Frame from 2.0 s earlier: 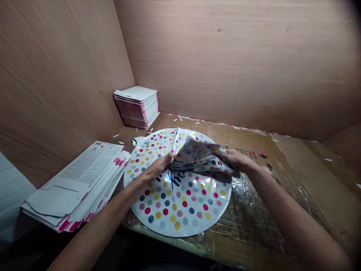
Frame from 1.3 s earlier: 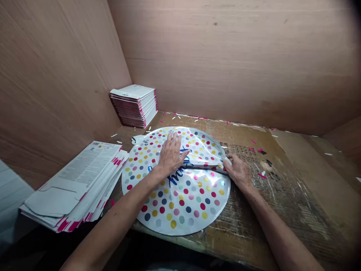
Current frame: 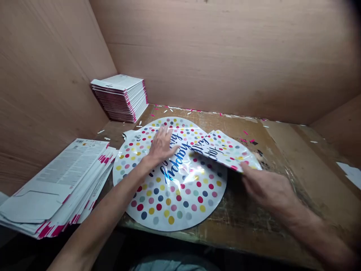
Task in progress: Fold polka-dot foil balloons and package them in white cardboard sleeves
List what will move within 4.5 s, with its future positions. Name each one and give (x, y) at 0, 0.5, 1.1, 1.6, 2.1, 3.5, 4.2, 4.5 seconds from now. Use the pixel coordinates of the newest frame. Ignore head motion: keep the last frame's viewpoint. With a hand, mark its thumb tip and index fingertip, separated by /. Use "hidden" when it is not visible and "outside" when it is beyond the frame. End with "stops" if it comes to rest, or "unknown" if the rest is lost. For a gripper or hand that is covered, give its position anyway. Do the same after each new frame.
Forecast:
polka-dot birthday foil balloon: hidden (177, 190) (170, 164) (169, 173) (175, 158) (185, 196) (186, 210) (184, 204)
white cardboard sleeve: (55, 179) (55, 179) (55, 179) (55, 179) (55, 179) (115, 176) (157, 169) hidden
left hand: (180, 148)/(175, 132) (155, 187)/(164, 183) (161, 174)/(159, 160) (153, 171)/(173, 167) (163, 155)/(157, 151) (145, 160)/(135, 163) (161, 190)/(155, 186) unknown

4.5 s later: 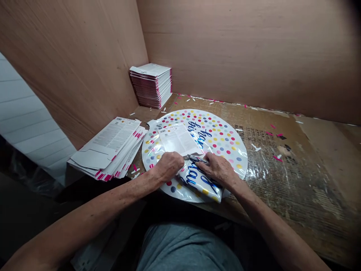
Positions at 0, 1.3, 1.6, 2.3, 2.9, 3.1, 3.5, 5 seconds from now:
polka-dot birthday foil balloon: (201, 179) (194, 161) (197, 169) hidden hidden hidden hidden hidden
white cardboard sleeve: hidden (182, 127) (187, 129) (196, 147) (220, 174) (219, 176) (224, 181) (193, 134)
right hand: (198, 162)/(205, 163) (202, 157)/(208, 145) (209, 182)/(200, 169) (189, 176)/(185, 164) (229, 194)/(223, 189) (223, 193)/(223, 192) (227, 210)/(236, 213) (193, 155)/(197, 158)

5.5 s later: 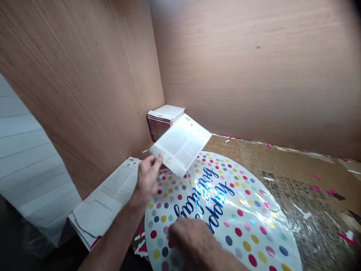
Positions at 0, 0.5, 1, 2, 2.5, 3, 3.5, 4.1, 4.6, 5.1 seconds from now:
white cardboard sleeve: (181, 145) (191, 122) (213, 139) (166, 113) (168, 111) stops
polka-dot birthday foil balloon: (214, 207) (214, 207) (214, 207) (233, 215) (240, 218) (252, 225) (263, 227) (267, 227) (229, 206) (235, 206)
left hand: (167, 151)/(166, 157) (177, 128)/(174, 131) (195, 149)/(191, 153) (154, 109)/(155, 111) (207, 192)/(200, 176) (229, 241)/(213, 207) (225, 257)/(228, 253) (194, 175)/(189, 177) (186, 172)/(185, 161) (211, 198)/(202, 180)
right hand: (172, 229)/(174, 234) (208, 165)/(207, 161) (208, 153)/(230, 142) unknown

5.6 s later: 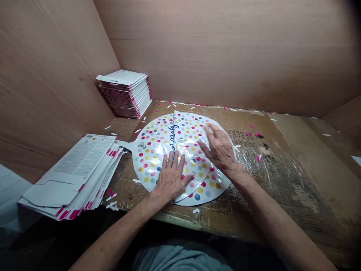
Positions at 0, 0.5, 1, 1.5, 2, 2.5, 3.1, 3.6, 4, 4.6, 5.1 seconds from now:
polka-dot birthday foil balloon: (197, 157) (196, 152) (205, 156) (197, 157) (198, 155) (192, 122) (197, 130) (194, 135) (193, 134) (191, 129) (247, 123)
polka-dot birthday foil balloon: (158, 151) (158, 151) (171, 169) (156, 153) (157, 154) (166, 150) (168, 156) (169, 158) (177, 164) stops
left hand: (192, 174)/(184, 156) (179, 172)/(177, 175) (196, 146)/(190, 149) (173, 181)/(160, 182) (204, 162)/(202, 148) (175, 137)/(174, 141) (174, 138)/(172, 138) (173, 142)/(171, 129) unknown
right hand: (198, 143)/(202, 131) (196, 161)/(193, 151) (169, 198)/(164, 191) (222, 184)/(218, 178) (224, 169)/(210, 161) (213, 125)/(212, 132) (220, 141)/(223, 146) (216, 132)/(219, 138) (215, 132)/(220, 137) (207, 142)/(200, 137) (252, 141)/(252, 147)

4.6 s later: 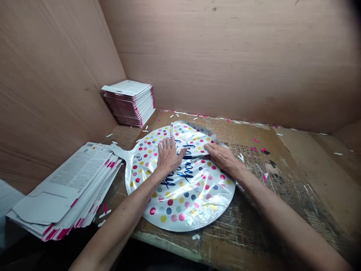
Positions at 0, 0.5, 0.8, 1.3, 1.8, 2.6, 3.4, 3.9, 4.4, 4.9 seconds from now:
polka-dot birthday foil balloon: (195, 142) (255, 141) (214, 170) (188, 196) (188, 172) (184, 182) (187, 163) (187, 201) (199, 211) (213, 213)
left hand: (186, 149)/(174, 138) (197, 159)/(187, 146) (203, 175)/(199, 175) (161, 196)/(175, 184) (167, 179)/(168, 165) (166, 181)/(184, 178) (174, 165)/(171, 165) (179, 175)/(178, 173) (88, 189)/(81, 194) unknown
right hand: (212, 156)/(204, 151) (261, 160)/(261, 166) (195, 216)/(196, 183) (204, 205)/(194, 195) (195, 167)/(204, 179) (192, 203)/(183, 198) (187, 154)/(192, 150) (180, 184)/(184, 183) (188, 192)/(200, 197) (210, 193)/(210, 196)

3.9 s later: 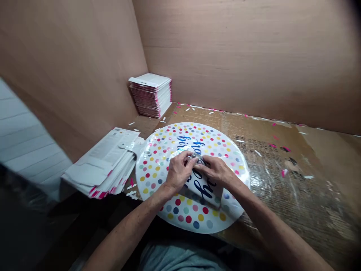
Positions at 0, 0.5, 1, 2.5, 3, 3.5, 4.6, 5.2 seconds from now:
polka-dot birthday foil balloon: (204, 183) (214, 194) (228, 195) (210, 181) (212, 181) hidden hidden hidden
white cardboard sleeve: (102, 157) (106, 158) hidden (197, 139) (198, 146) (207, 158) (229, 198) (234, 204)
left hand: (198, 159)/(196, 158) (119, 163)/(113, 167) unknown
right hand: (198, 167)/(201, 168) (205, 176)/(215, 183) (227, 177)/(226, 181) (215, 162)/(215, 157) (215, 199)/(205, 181) (202, 177)/(195, 169) (225, 211)/(226, 213) (242, 249)/(235, 230)

